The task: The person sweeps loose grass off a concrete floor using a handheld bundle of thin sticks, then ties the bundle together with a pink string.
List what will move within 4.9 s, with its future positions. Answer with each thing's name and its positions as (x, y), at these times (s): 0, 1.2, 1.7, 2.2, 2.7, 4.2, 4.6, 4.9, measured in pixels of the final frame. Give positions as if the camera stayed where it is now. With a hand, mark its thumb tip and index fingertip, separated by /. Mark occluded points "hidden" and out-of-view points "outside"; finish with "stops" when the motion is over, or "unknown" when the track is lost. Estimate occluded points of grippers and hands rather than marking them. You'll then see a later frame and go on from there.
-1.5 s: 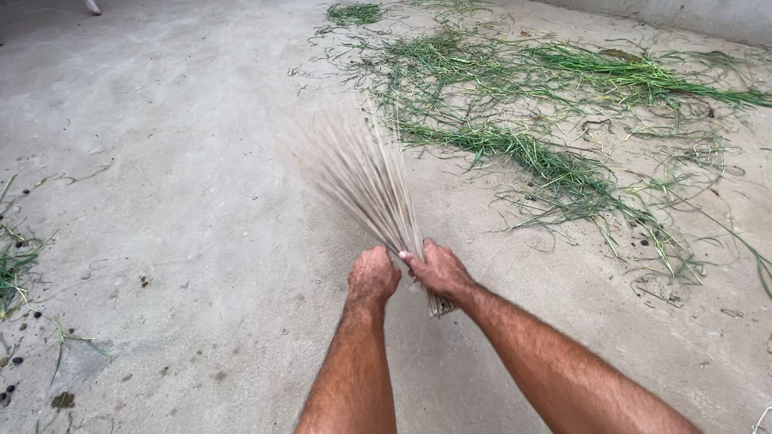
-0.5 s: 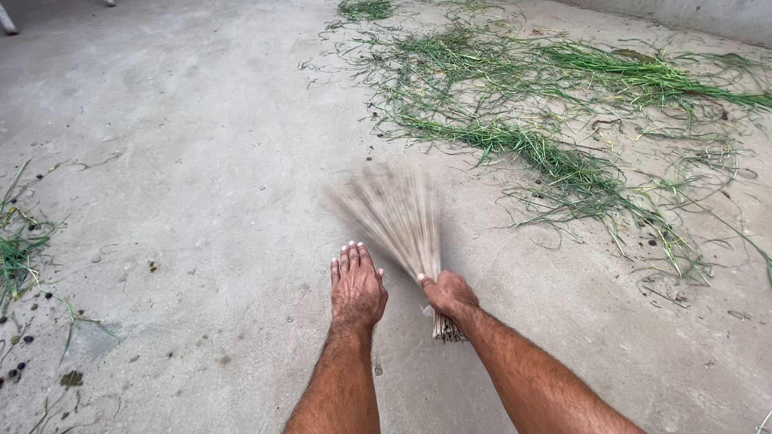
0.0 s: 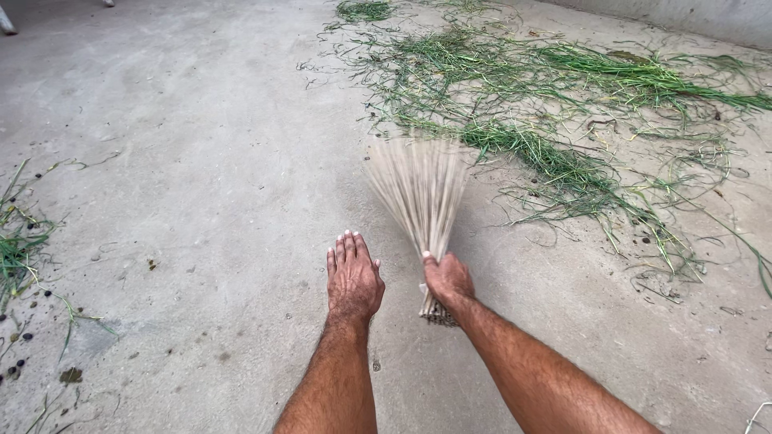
hand broom of thin sticks: (426, 217) (404, 233) (372, 219) (338, 234) (426, 208) (403, 235) (325, 246) (363, 242)
loose green grass: (525, 106) (501, 102) (501, 102) (501, 102) (509, 100) stops
left hand: (375, 261)/(355, 235) (345, 261)/(327, 238) (353, 254)/(333, 232) (340, 257)/(321, 236) (361, 265)/(344, 240) (371, 263)/(356, 233) (321, 280)/(306, 238) (319, 262)/(303, 231)
right hand: (429, 258)/(436, 270) (410, 267)/(428, 268) (376, 259)/(405, 231) (364, 277)/(374, 241) (419, 254)/(455, 228) (405, 270)/(418, 278) (328, 292)/(359, 291) (365, 277)/(379, 292)

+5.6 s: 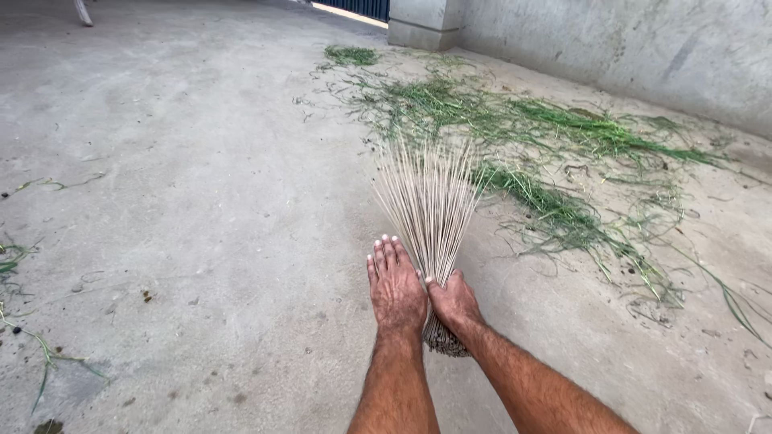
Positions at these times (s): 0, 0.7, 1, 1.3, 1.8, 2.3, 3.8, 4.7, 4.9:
hand broom of thin sticks: (434, 235) (308, 250) (306, 264) (349, 253) (333, 241) (338, 241) (448, 210) (452, 222) (454, 215)
loose green grass: (501, 147) (501, 147) (501, 147) (501, 147) (501, 147) (501, 147) (531, 130) (527, 135) (522, 133)
left hand: (416, 270)/(392, 240) (314, 290)/(286, 257) (307, 288)/(280, 261) (330, 284)/(301, 261) (314, 279)/(286, 260) (318, 268)/(288, 252) (407, 231)/(385, 215) (400, 243)/(380, 229) (394, 250)/(383, 226)
right hand: (430, 278)/(454, 275) (316, 291)/(345, 260) (323, 302)/(339, 271) (364, 281)/(379, 255) (350, 272)/(365, 252) (354, 273)/(366, 273) (452, 234)/(458, 248) (453, 247)/(459, 258) (453, 242)/(459, 255)

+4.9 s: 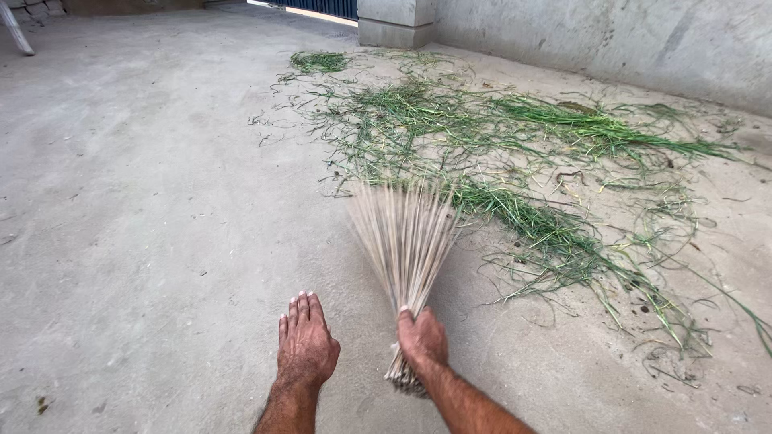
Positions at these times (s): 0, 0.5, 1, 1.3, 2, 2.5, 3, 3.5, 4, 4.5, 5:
hand broom of thin sticks: (407, 271) (286, 294) (315, 297) (361, 265) (273, 295) (353, 269) (348, 260) (294, 271) (227, 292) (345, 248) (266, 251)
loose green grass: (485, 160) (472, 162) (472, 162) (455, 164) (444, 162) (432, 161) (423, 158) (423, 158) (423, 158) (443, 144) (454, 140)
left hand: (321, 334)/(310, 299) (291, 327)/(265, 302) (283, 335)/(261, 311) (286, 328)/(257, 306) (260, 327)/(233, 309) (303, 302)/(278, 282) (334, 292)/(311, 271) (288, 307)/(260, 289) (222, 324)/(188, 311) (251, 305)/(222, 290) (261, 293)/(234, 282)
right hand: (405, 309)/(415, 323) (296, 350)/(321, 328) (334, 342)/(358, 310) (361, 314)/(392, 289) (292, 338)/(311, 302) (351, 307)/(381, 279) (343, 305)/(382, 274) (294, 311)/(328, 276) (250, 331)/(268, 291) (343, 283)/(368, 257) (278, 289)/(295, 257)

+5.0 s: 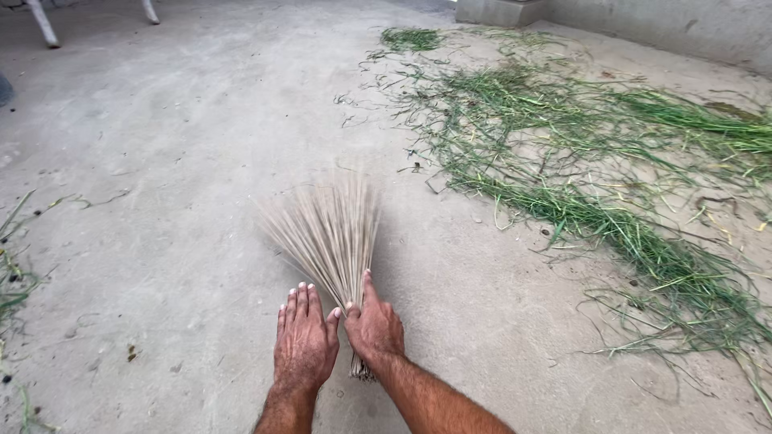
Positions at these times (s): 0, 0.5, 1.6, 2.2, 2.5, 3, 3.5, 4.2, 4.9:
hand broom of thin sticks: (344, 263) (417, 248) (374, 249) (423, 234) (410, 253) (454, 233) (341, 229) (393, 217) (388, 198)
loose green grass: (594, 160) (610, 156) (620, 156) (622, 162) (615, 158) (586, 154) (534, 150) (476, 140) (373, 116)
left hand: (334, 309)/(307, 289) (347, 296)/(317, 275) (350, 272)/(319, 252) (397, 268)/(368, 244) (404, 262)/(375, 241) (404, 263)/(386, 236) (339, 255)/(323, 229) (354, 248)/(339, 219) (327, 229)/(309, 203)
right hand: (352, 307)/(372, 273) (416, 282)/(440, 260) (383, 277)/(400, 255) (427, 274)/(451, 249) (427, 300)/(444, 275) (456, 273)/(480, 254) (341, 278)/(367, 262) (385, 255)/(401, 268) (372, 238)/(401, 249)

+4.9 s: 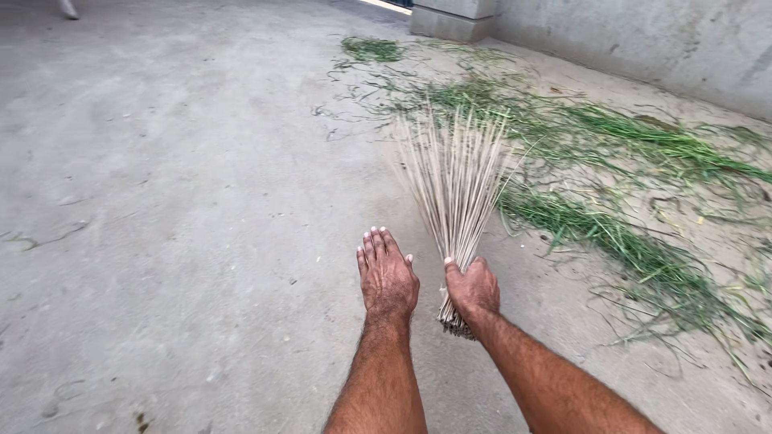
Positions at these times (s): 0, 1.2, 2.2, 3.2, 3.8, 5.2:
hand broom of thin sticks: (456, 219) (346, 246) (406, 238) (423, 240) (346, 256) (370, 232)
loose green grass: (549, 166) (549, 166) (557, 149) (563, 154) (557, 144) (557, 144)
left hand: (406, 256)/(380, 230) (311, 282)/(282, 258) (335, 279)/(309, 258) (341, 280)/(317, 259) (331, 277)/(303, 256) (355, 267)/(328, 251)
right hand: (447, 261)/(471, 269) (362, 294)/(386, 257) (408, 279)/(432, 258) (427, 275)/(450, 255) (369, 294)/(380, 262) (383, 273)/(397, 266)

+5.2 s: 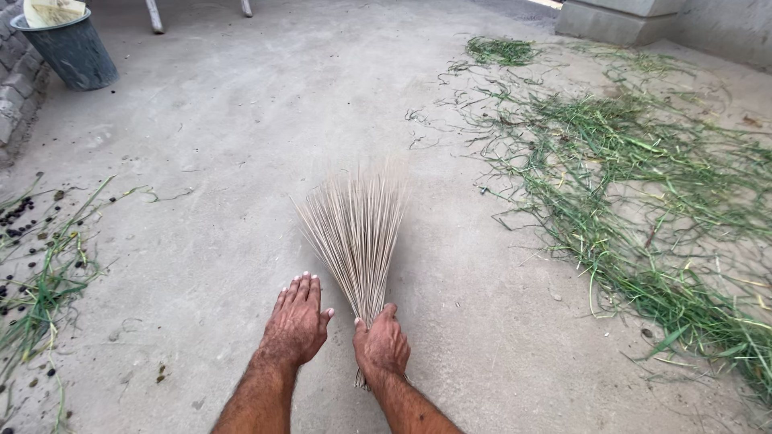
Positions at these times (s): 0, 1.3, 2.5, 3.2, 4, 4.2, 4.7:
hand broom of thin sticks: (363, 271) (514, 266) (495, 282) (404, 258) (431, 254) (408, 248) (456, 269)
loose green grass: (669, 199) (703, 218) (676, 217) (667, 213) stops
left hand: (330, 308)/(313, 280) (411, 273)/(394, 243) (418, 276)/(405, 247) (405, 276)/(390, 249) (396, 277)/(384, 250) (392, 274)/(380, 246) (386, 275)/(377, 248)
right hand: (361, 323)/(384, 318) (483, 301)/(509, 319) (477, 312)/(489, 335) (397, 316)/(419, 325) (422, 295)/(436, 309) (402, 292)/(429, 286) (450, 306)/(489, 289)

